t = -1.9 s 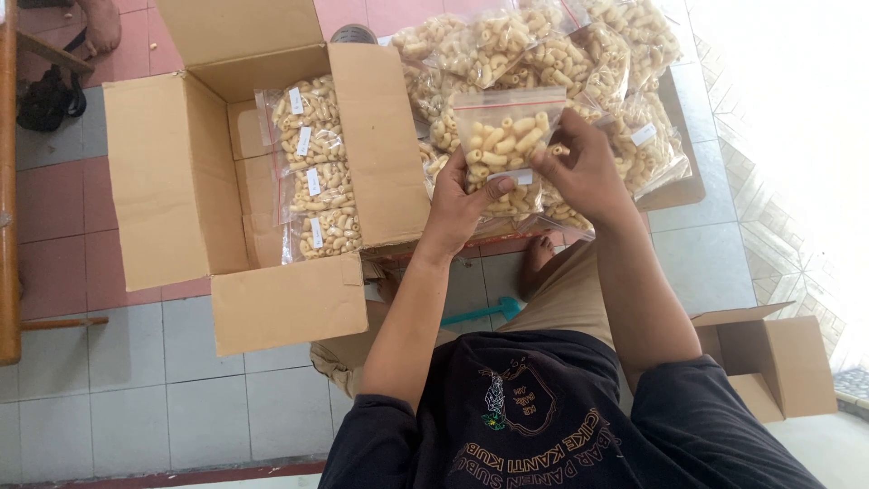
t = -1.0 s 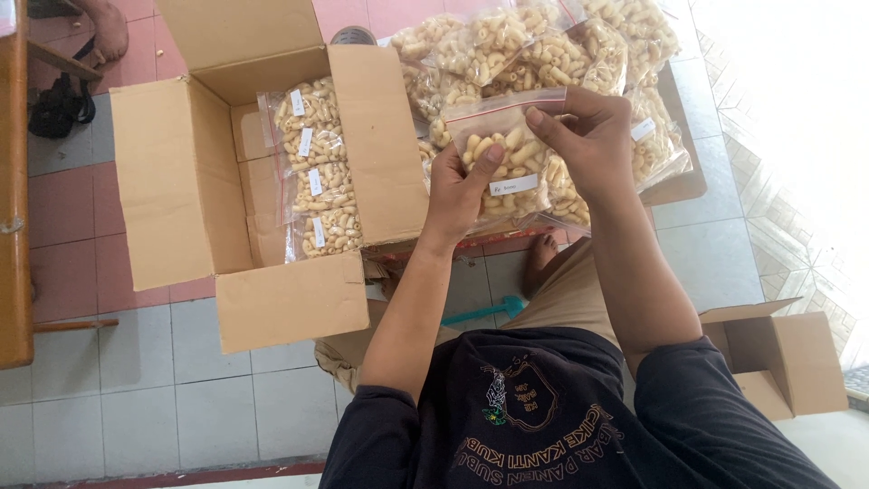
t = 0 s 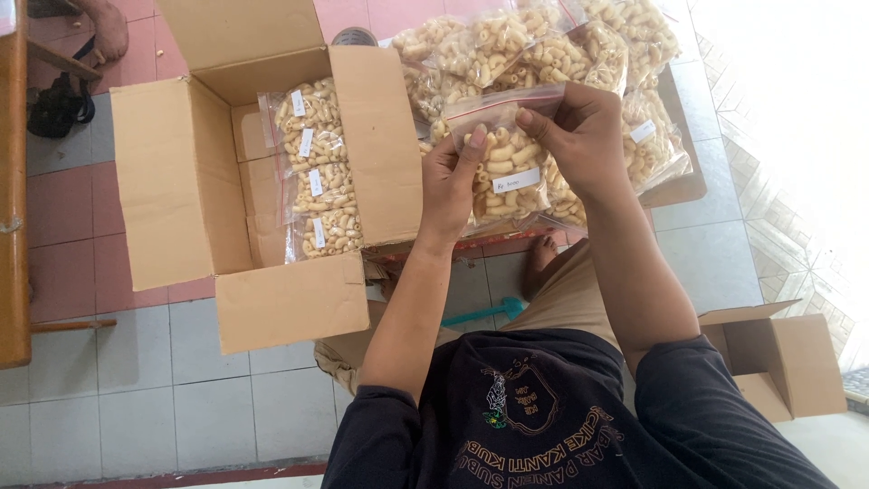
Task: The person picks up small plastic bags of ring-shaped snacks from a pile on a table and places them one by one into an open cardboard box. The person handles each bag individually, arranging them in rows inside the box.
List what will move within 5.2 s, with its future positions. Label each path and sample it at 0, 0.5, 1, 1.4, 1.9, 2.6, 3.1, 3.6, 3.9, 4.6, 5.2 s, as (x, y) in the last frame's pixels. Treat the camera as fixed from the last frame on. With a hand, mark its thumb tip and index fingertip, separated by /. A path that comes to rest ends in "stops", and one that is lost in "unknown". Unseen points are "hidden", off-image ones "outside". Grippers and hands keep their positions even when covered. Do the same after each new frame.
clear zip bag of snacks with a white label: (508, 156) (500, 148) (488, 126) (481, 129) (482, 118) (484, 120) (498, 142) (496, 143) (497, 149) (489, 144) (485, 134)
left hand: (482, 132)/(499, 137) (471, 122)/(491, 122) (502, 155)/(485, 128) (509, 171)/(481, 131) (502, 173)/(475, 126) (503, 177)/(478, 129) (502, 164)/(489, 122) (504, 172)/(483, 125) (502, 166)/(487, 134) (507, 180)/(480, 133) (499, 170)/(473, 127)
right hand: (515, 113)/(521, 108) (497, 143)/(508, 122) (507, 132)/(513, 108) (508, 138)/(510, 135) (497, 150)/(498, 140) (500, 150)/(497, 147) (501, 137)/(507, 128) (512, 116)/(508, 114) (511, 116)/(512, 113) (518, 100)/(512, 95) (513, 139)/(509, 126)

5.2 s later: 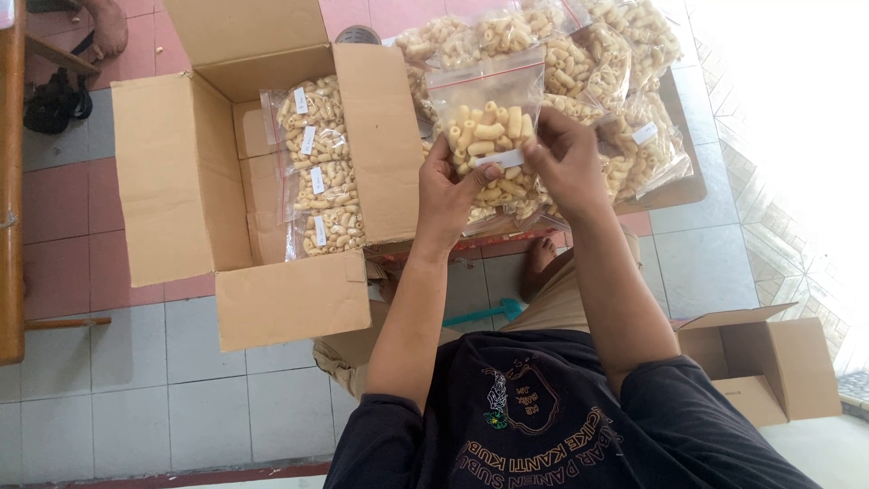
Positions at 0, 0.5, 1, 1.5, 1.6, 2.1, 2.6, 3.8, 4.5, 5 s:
clear zip bag of snacks with a white label: (490, 133) (495, 124) (493, 124) (497, 122) (498, 122) (498, 128) (496, 136) (496, 145) (434, 161) (344, 180)
left hand: (504, 169)/(478, 126) (513, 175)/(476, 120) (500, 161)/(482, 125) (511, 178)/(486, 128) (508, 178)/(484, 129) (515, 177)/(491, 128) (495, 157)/(486, 130) (506, 177)/(477, 125) (438, 184)/(414, 138) (368, 214)/(331, 156)
right hand: (519, 138)/(514, 126) (516, 144)/(515, 131) (516, 141)/(513, 127) (505, 155)/(514, 142) (503, 158)/(512, 143) (519, 136)/(519, 118) (524, 134)/(515, 130) (531, 122)/(523, 140) (447, 181)/(459, 125) (371, 184)/(382, 115)

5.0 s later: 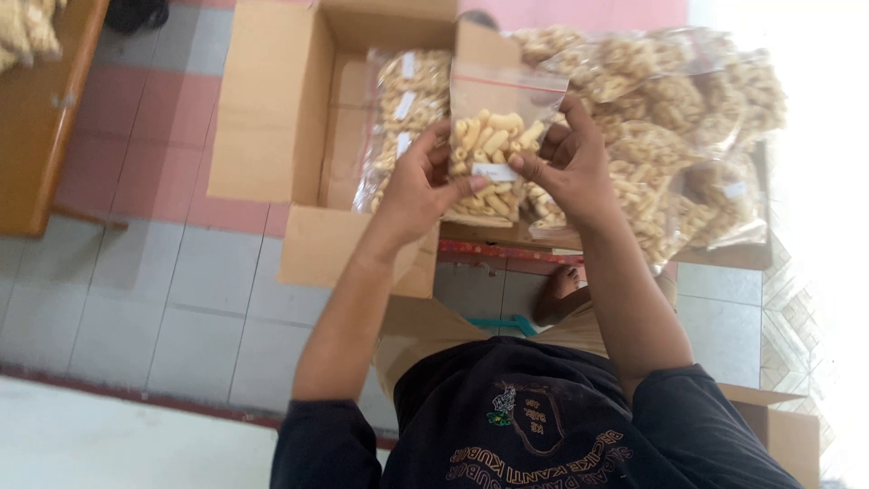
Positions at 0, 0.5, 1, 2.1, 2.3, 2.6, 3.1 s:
clear zip bag of snacks with a white label: (494, 147) (356, 123) (344, 164) (342, 158) (352, 163) (361, 147) (417, 151)
left hand: (490, 188)/(469, 122) (353, 147)/(333, 111) (350, 190)/(326, 131) (360, 213)/(358, 169) (368, 211)/(362, 166) (401, 180)/(382, 139) (649, 243)/(648, 204)
right hand: (502, 160)/(531, 97) (385, 129)/(394, 78) (368, 156)/(354, 127) (382, 178)/(374, 161) (377, 183)/(369, 164) (460, 182)/(452, 177) (725, 187)/(741, 176)

